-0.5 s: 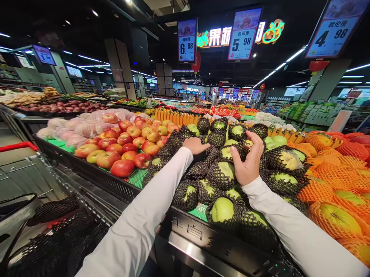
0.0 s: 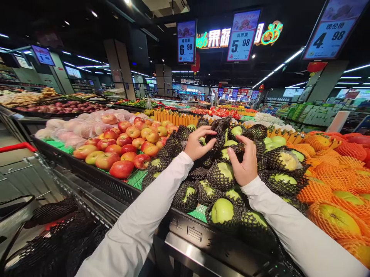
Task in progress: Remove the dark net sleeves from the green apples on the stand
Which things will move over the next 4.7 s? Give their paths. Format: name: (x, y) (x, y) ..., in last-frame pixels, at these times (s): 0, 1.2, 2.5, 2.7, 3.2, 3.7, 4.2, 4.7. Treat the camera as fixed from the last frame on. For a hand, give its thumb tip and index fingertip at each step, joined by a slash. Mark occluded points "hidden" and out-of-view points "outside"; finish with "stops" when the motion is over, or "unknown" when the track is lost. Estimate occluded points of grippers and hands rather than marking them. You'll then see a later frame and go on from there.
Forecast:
green apple in dark net sleeve: (214, 142) (214, 144) (252, 111) (279, 128) (270, 134) stops
left hand: (214, 139)/(215, 134) (214, 144)/(212, 145) (252, 123)/(246, 98) (274, 140)/(276, 115) (280, 137)/(263, 124) unknown
right hand: (229, 149)/(236, 137) (341, 115)/(335, 110) (288, 153)/(294, 147) (278, 154)/(283, 157) (278, 154)/(284, 157) stops

